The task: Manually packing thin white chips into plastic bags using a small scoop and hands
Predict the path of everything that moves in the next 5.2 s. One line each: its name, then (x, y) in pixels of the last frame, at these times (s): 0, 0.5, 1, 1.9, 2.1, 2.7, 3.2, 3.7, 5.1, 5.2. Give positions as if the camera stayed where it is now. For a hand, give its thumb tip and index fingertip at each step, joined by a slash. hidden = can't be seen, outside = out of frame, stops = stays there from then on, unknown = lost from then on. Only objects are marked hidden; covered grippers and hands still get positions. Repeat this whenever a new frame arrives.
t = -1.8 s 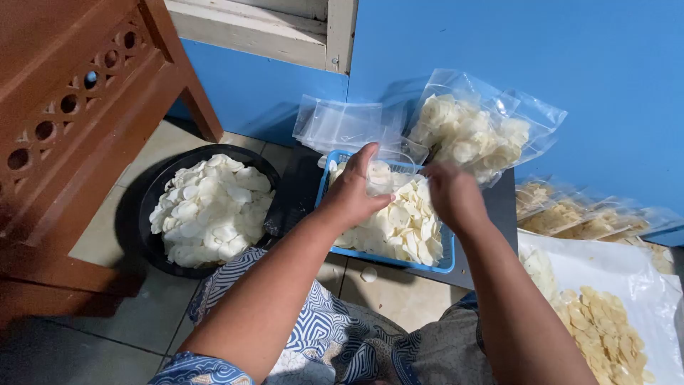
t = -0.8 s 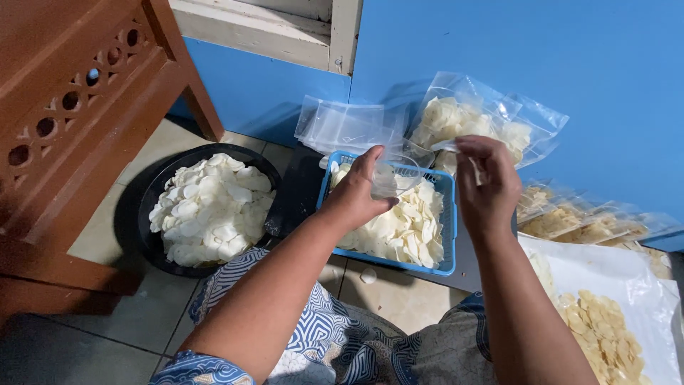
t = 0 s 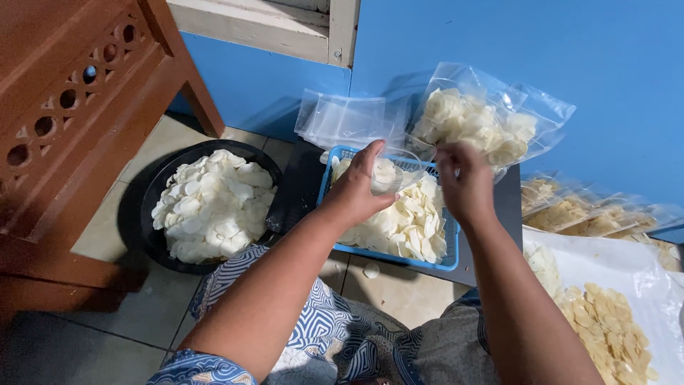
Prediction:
clear plastic bag of white chips: (392, 173) (392, 172) (392, 173) (386, 167) (381, 163) (369, 147) (369, 147) (387, 163) (359, 144) (359, 145)
left hand: (395, 198)/(382, 142) (395, 198)/(380, 141) (394, 197)/(380, 141) (391, 185)/(373, 134) (390, 185)/(367, 132) (380, 167)/(352, 116) (380, 168)/(350, 118) (392, 188)/(363, 126) (371, 164)/(328, 108) (373, 166)/(331, 110)
right hand: (440, 158)/(436, 151) (416, 211)/(409, 197) (465, 147)/(465, 141) (433, 168)/(431, 165) (438, 143)/(420, 151) (407, 202)/(402, 196) (389, 227)/(386, 208) (475, 138)/(470, 139) (376, 215)/(373, 189) (375, 215)/(374, 194)

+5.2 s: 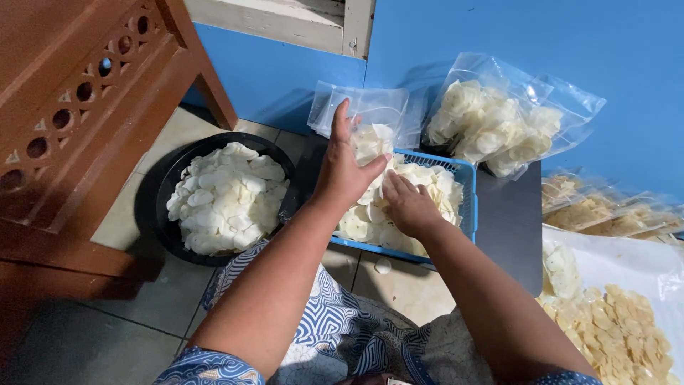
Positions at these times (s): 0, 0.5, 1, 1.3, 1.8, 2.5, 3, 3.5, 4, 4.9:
clear plastic bag of white chips: (372, 139) (372, 140) (395, 155) (403, 165) (404, 164) (416, 175) (414, 168) (400, 151) (407, 153) (402, 153)
left hand: (386, 160)/(344, 103) (384, 160)/(343, 102) (403, 181)/(372, 115) (408, 189)/(384, 121) (408, 191)/(385, 120) (406, 196)/(404, 131) (411, 181)/(378, 123) (423, 185)/(385, 128) (423, 192)/(387, 121) (410, 189)/(398, 150)
right hand: (387, 210)/(386, 189) (398, 195)/(402, 191) (473, 134)/(485, 130) (465, 129)/(472, 132) (465, 130)/(454, 122) (409, 196)/(416, 173) (442, 144)/(440, 142) (415, 155)/(408, 138) (457, 139)/(440, 118) (432, 142)/(426, 136)

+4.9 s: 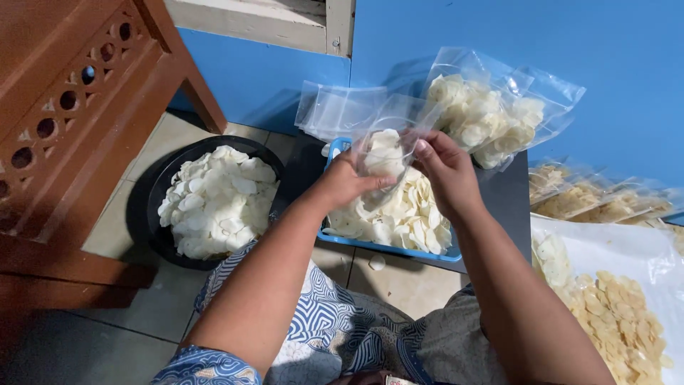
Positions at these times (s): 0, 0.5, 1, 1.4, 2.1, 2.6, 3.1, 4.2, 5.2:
clear plastic bag of white chips: (388, 152) (395, 148) (398, 178) (397, 181) (394, 184) (357, 141) (369, 150) (400, 170) (396, 182)
left hand: (397, 186)/(385, 149) (395, 182)/(374, 133) (394, 207)/(393, 163) (397, 209)/(395, 167) (393, 214)/(393, 166) (368, 158)/(344, 127) (377, 169)/(356, 133) (391, 200)/(386, 153) (393, 209)/(390, 163)
right hand: (416, 139)/(410, 134) (450, 133)/(465, 118) (419, 180)/(430, 175) (403, 198)/(399, 184) (402, 206)/(397, 191) (427, 160)/(422, 154) (394, 199)/(394, 191) (430, 167)/(432, 160) (402, 202)/(405, 186)

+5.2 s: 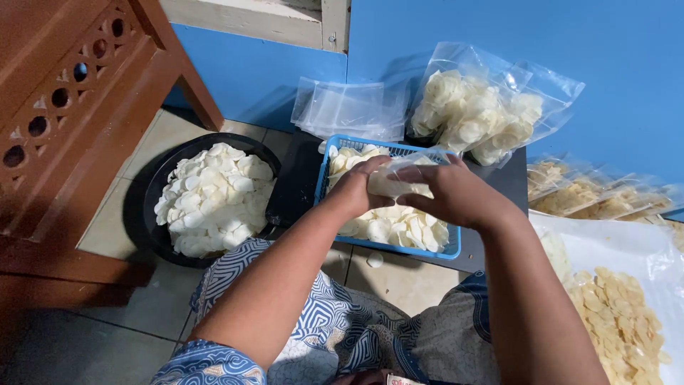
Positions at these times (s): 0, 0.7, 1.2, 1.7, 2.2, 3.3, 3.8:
clear plastic bag of white chips: (395, 179) (395, 180) (382, 163) (376, 172) (382, 177) (391, 175) (390, 175)
left hand: (393, 206)/(390, 160) (397, 207)/(393, 163) (377, 160)/(377, 142) (386, 169)/(379, 141) (393, 183)/(386, 151) (403, 207)/(394, 162) (401, 207)/(399, 164)
right hand: (402, 199)/(405, 183) (402, 197)/(403, 188) (433, 135)/(420, 137) (428, 208)/(425, 205) (424, 210)/(431, 201) (397, 178)/(403, 168) (393, 192)/(400, 189)

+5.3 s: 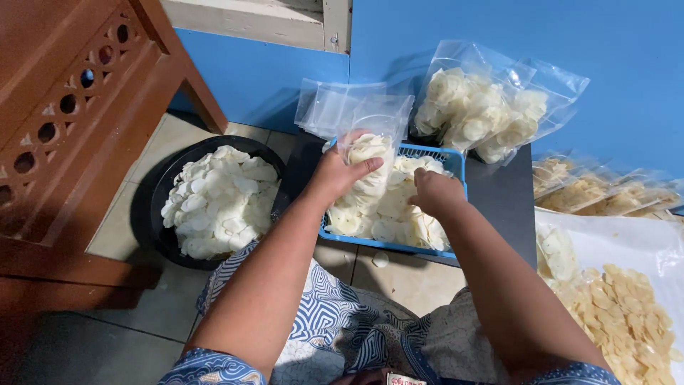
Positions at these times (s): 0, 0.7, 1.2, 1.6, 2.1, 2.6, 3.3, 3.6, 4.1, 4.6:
clear plastic bag of white chips: (371, 160) (390, 173) (390, 170) (392, 170) (394, 173) (394, 174) (385, 163) (371, 156) (383, 172) (383, 172)
left hand: (386, 165)/(369, 134) (394, 191)/(387, 157) (400, 200)/(385, 158) (398, 202)/(388, 160) (399, 202)/(392, 159) (400, 203)/(392, 161) (396, 178)/(385, 150) (380, 155)/(364, 133) (391, 182)/(386, 145) (393, 187)/(387, 142)
right hand: (411, 203)/(421, 187) (483, 131)/(482, 123) (421, 151)/(422, 152) (425, 155)/(420, 149) (406, 183)/(409, 166) (413, 193)/(410, 168) (405, 161)/(403, 138) (432, 138)/(431, 139) (421, 149)/(428, 150) (404, 179)/(407, 154)

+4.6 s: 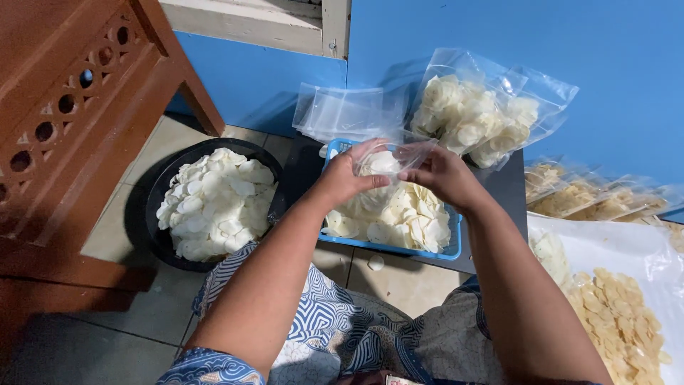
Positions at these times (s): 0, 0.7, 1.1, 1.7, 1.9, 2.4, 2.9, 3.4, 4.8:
clear plastic bag of white chips: (382, 171) (382, 176) (384, 177) (379, 176) (379, 175) (381, 175) (511, 142) (500, 164) (493, 161)
left hand: (391, 186)/(385, 141) (383, 164)/(382, 152) (383, 168)/(383, 151) (376, 161)/(376, 153) (375, 161)/(373, 153) (374, 159)/(373, 150) (384, 158)/(381, 131) (392, 176)/(398, 152) (383, 191)/(388, 165)
right hand: (402, 178)/(405, 154) (399, 162)/(405, 161) (402, 163)/(407, 162) (403, 159)/(409, 157) (404, 158)/(410, 155) (408, 157)/(413, 154) (576, 121)/(581, 130) (543, 150)/(549, 153) (477, 183)/(495, 178)

